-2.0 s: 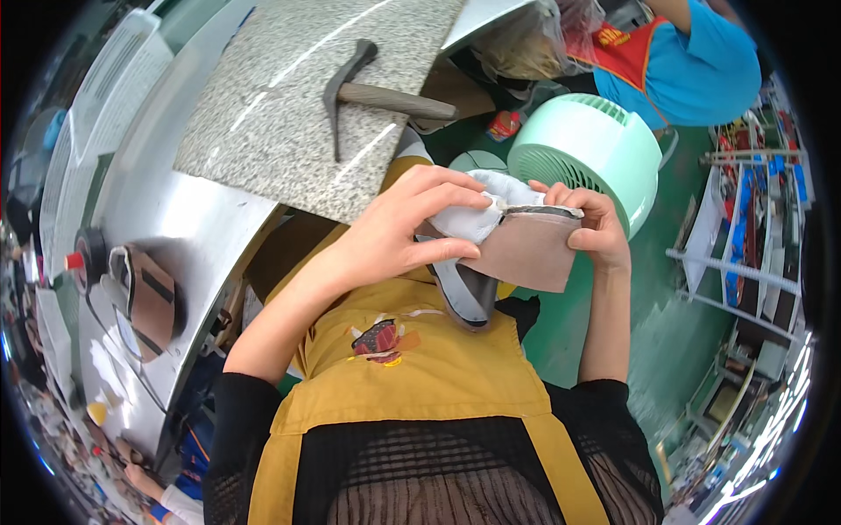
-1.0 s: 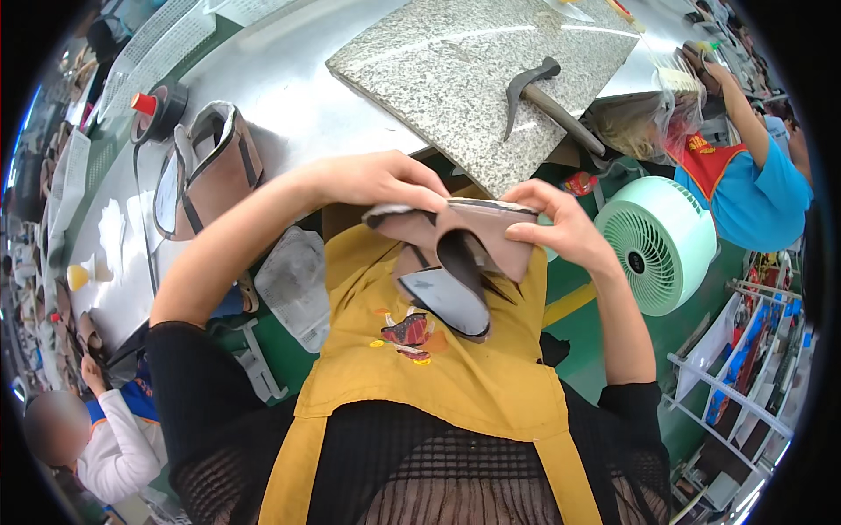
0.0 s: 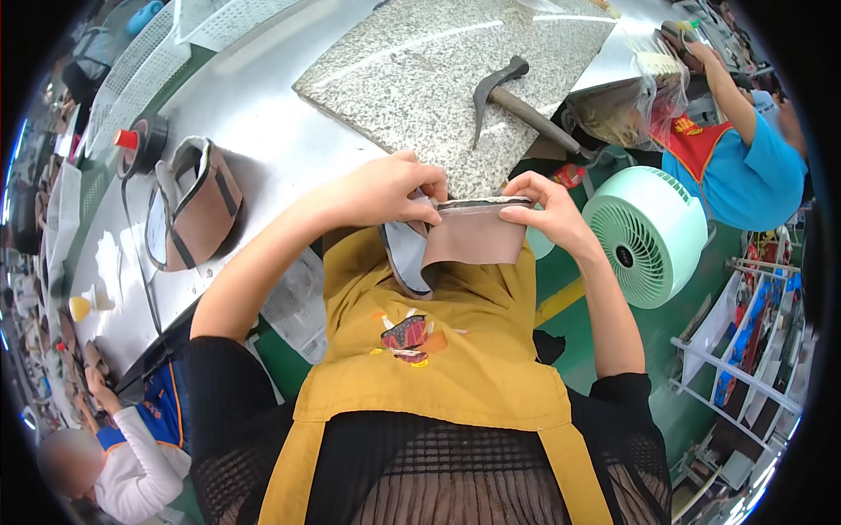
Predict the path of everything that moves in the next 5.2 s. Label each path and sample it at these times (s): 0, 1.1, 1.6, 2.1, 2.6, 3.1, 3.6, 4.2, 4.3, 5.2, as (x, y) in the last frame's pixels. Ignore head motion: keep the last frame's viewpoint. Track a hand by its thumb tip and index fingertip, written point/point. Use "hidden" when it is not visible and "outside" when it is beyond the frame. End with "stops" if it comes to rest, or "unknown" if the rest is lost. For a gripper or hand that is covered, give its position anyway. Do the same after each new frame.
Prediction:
cobbler's hammer with wooden handle: (513, 104) (500, 97) (560, 162) (548, 187) (542, 190) (533, 192) (534, 197) (534, 193) (544, 187) (522, 216)
brown shoe upper with white lining: (457, 236) (475, 220) (474, 222) (474, 226) (470, 227) (467, 232) (466, 231) (464, 231) (465, 232) (457, 236)
left hand: (434, 224)/(438, 201) (466, 196)/(478, 184) (458, 210)/(479, 188) (459, 206)/(469, 193) (449, 204)/(460, 191) (452, 211)/(457, 197) (445, 207)/(454, 195) (444, 208)/(456, 198) (444, 207)/(456, 198) (441, 213)/(452, 203)
right hand: (503, 212)/(505, 196) (497, 109)/(504, 90) (545, 172)/(531, 156) (535, 191)/(517, 171) (530, 196)/(511, 173) (521, 195)/(503, 174) (521, 201)/(502, 180) (522, 202)/(498, 175) (522, 207)/(500, 172) (513, 217)/(490, 193)

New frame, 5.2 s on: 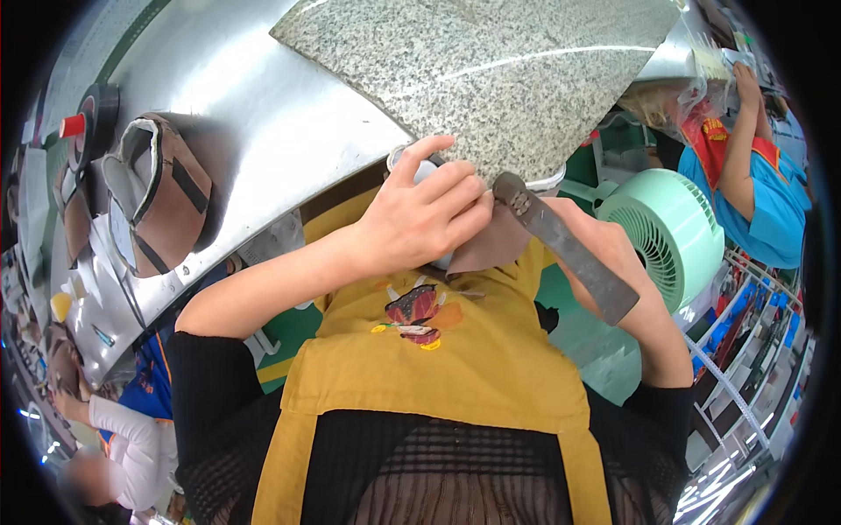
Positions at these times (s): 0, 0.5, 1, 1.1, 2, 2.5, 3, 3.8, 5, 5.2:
cobbler's hammer with wooden handle: (568, 245) (568, 247) (556, 253) (561, 246) (562, 203) (547, 68) (582, 68) stops
brown shoe upper with white lining: (484, 241) (483, 238) (483, 241) (485, 239) (482, 215) (447, 196) (374, 121) outside hidden hidden
brown shoe upper with white lining: (158, 196) (158, 196) (158, 196) (158, 196) (158, 196) (158, 196) (158, 196) (158, 196) (438, 19) (429, 51)
left hand: (466, 208)/(482, 200) (454, 216)/(475, 202) (456, 222)/(477, 208) (450, 216)/(472, 202) (445, 209)/(457, 203) (406, 272)/(410, 258) (218, 241)/(221, 214) (181, 208)/(163, 169) outside outside
right hand: (555, 240)/(535, 205) (545, 257)/(535, 206) (534, 250)/(526, 207) (536, 253)/(527, 204) (542, 222)/(526, 190) (559, 94)/(567, 59) (501, 319)/(472, 205) unknown

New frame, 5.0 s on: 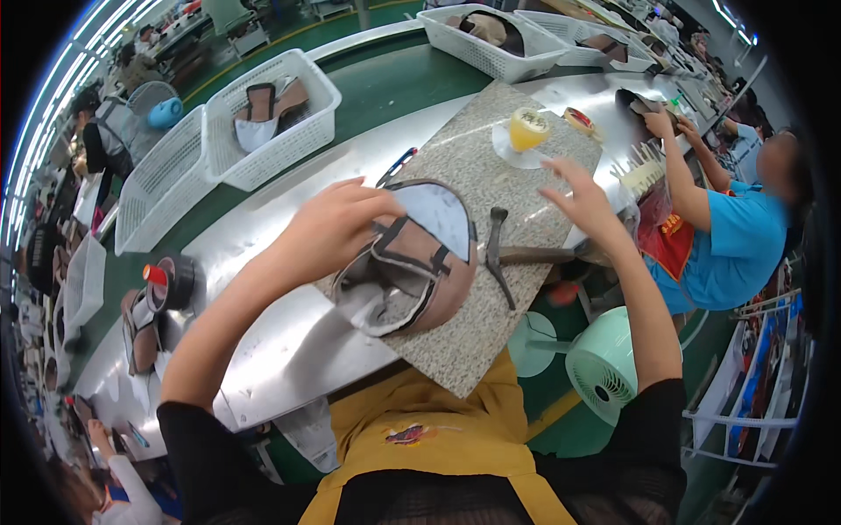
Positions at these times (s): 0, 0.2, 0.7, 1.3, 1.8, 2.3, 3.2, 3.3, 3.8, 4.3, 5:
brown shoe upper with white lining: (410, 259) (409, 280) (409, 280) (395, 267) (408, 284) (418, 290) stops
yellow glue bottle: (527, 130) (518, 123) (587, 133) (576, 158) (453, 248) (402, 206) (464, 262) (443, 217) (437, 194) (465, 235) (425, 202)
left hand: (350, 233)/(393, 226) (473, 174)/(483, 169) (493, 174)/(497, 169) (395, 321)/(411, 294) (405, 293)/(392, 260) (412, 290)/(398, 260) stops
right hand: (541, 196)/(544, 159) (511, 137)/(518, 99) (593, 114)/(591, 119) (605, 136)/(565, 134) (445, 264)/(445, 209) (394, 220)/(391, 173) (456, 274)/(446, 222) (434, 237)/(429, 181) (431, 209)/(418, 167) (456, 251)/(447, 201) (420, 224)/(409, 176)

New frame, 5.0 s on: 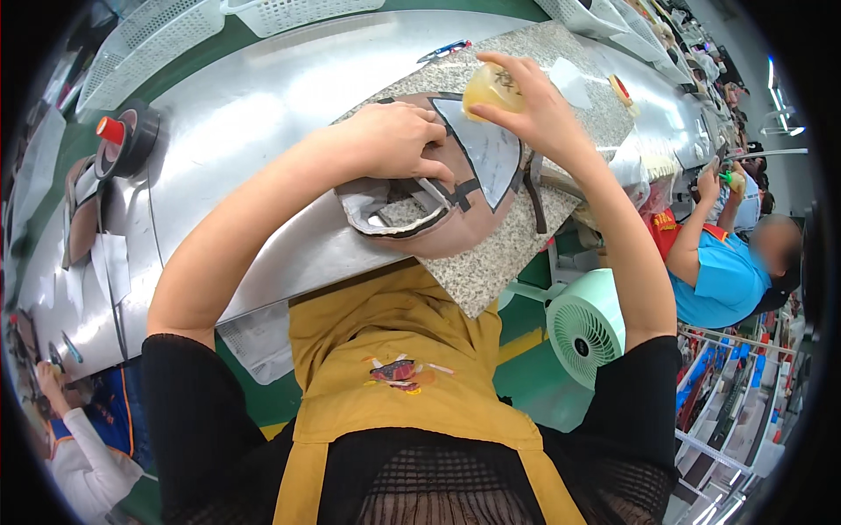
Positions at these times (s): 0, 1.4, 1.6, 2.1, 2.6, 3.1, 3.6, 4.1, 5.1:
yellow glue bottle: (493, 92) (539, 154) (591, 79) (580, 77) (603, 105) (586, 97) (578, 62) (579, 65) (580, 74)
left hand: (446, 179)/(430, 143) (437, 180)/(426, 142) (438, 179)/(429, 143) (437, 172)/(435, 129) (397, 168)/(397, 138) (428, 159)/(437, 135) (394, 192)/(406, 165) (383, 246)/(387, 208) (531, 95)/(543, 86)
right hand: (479, 111)/(483, 61) (538, 157)/(541, 112) (579, 76)/(599, 54) (572, 78)/(597, 57) (601, 93)/(619, 86) (581, 90)/(599, 85) (561, 72)/(580, 41) (575, 54)/(594, 35) (579, 62)/(592, 64)

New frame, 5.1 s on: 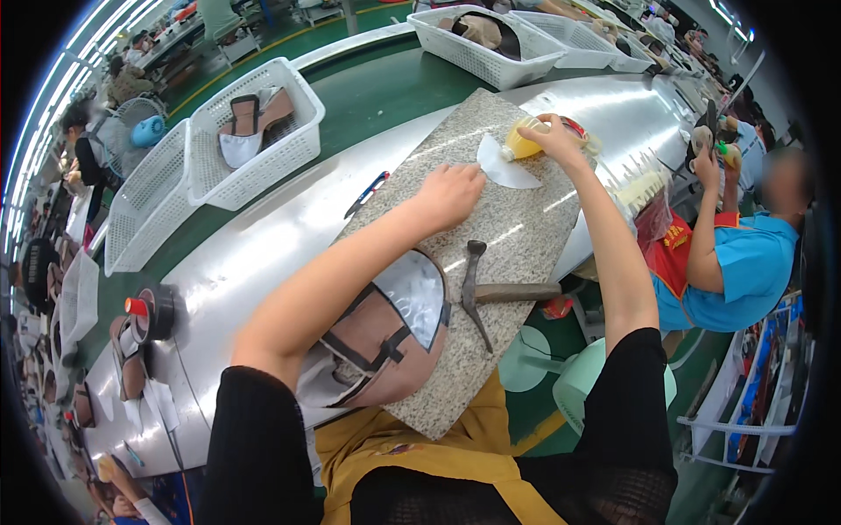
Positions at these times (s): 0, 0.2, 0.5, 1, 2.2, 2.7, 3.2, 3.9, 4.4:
brown shoe upper with white lining: (381, 331) (381, 331) (381, 331) (381, 331) (305, 351) (337, 388) (377, 382) (407, 385) (398, 394)
yellow glue bottle: (526, 138) (527, 143) (542, 123) (502, 146) (471, 236) stops
left hand: (468, 199)/(479, 182) (471, 197)/(484, 185) (474, 195)/(483, 185) (474, 199)/(486, 183) (265, 365)/(271, 356) (263, 373)/(289, 365) (283, 352)/(316, 353) (324, 341)/(350, 344) (330, 342)/(357, 345)
right hand: (516, 129)/(536, 119) (520, 136)/(538, 117) (530, 127)/(546, 99) (494, 164)/(497, 121) (484, 329)/(481, 309) (375, 409)/(351, 403) (495, 353)/(483, 352) (514, 390)/(509, 392) (463, 400)/(454, 383)

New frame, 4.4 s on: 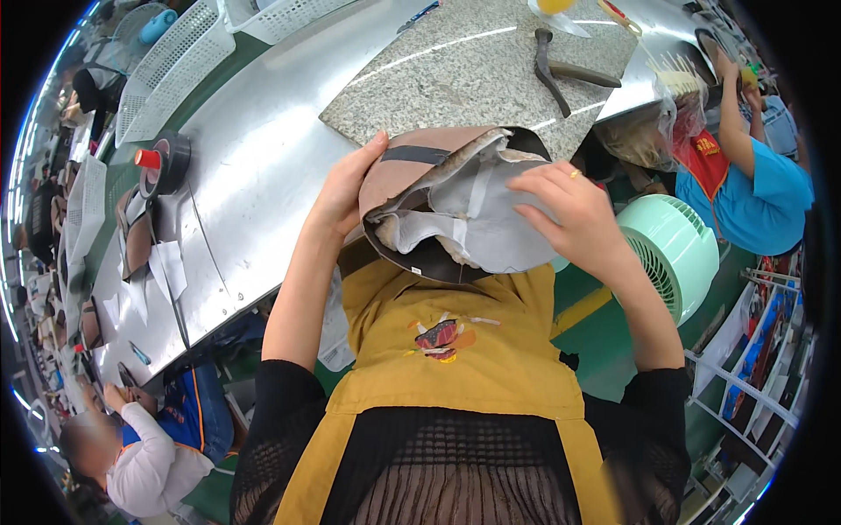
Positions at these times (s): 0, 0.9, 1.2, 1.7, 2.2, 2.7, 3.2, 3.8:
brown shoe upper with white lining: (453, 203) (524, 299) (512, 296) (505, 290) (505, 302) (507, 278) (514, 270) (519, 268)
left hand: (381, 133)/(409, 145) (477, 289)/(481, 274) (487, 290)/(490, 271) (474, 273)/(488, 252) (498, 270)/(501, 263) (502, 240)/(506, 228) (508, 228)/(510, 220) (512, 224)/(509, 217)
right hand: (537, 195)/(529, 169) (541, 296)/(547, 282) (518, 287)/(522, 272) (526, 270)/(533, 260) (527, 276)/(529, 262) (532, 236)/(535, 234) (537, 228)/(541, 226) (537, 221)/(541, 214)

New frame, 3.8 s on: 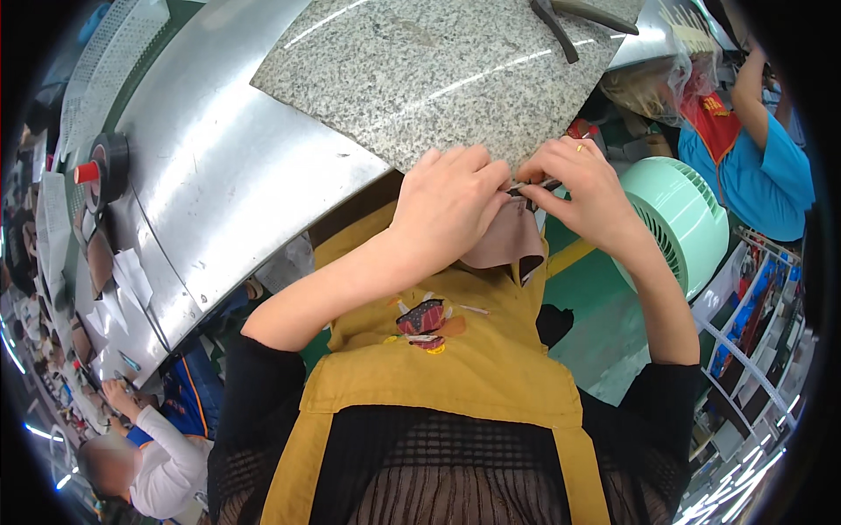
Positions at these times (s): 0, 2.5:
cobbler's hammer with wooden handle: (570, 12) (583, 232)
right hand: (531, 190)/(536, 182) (556, 234)/(550, 206)

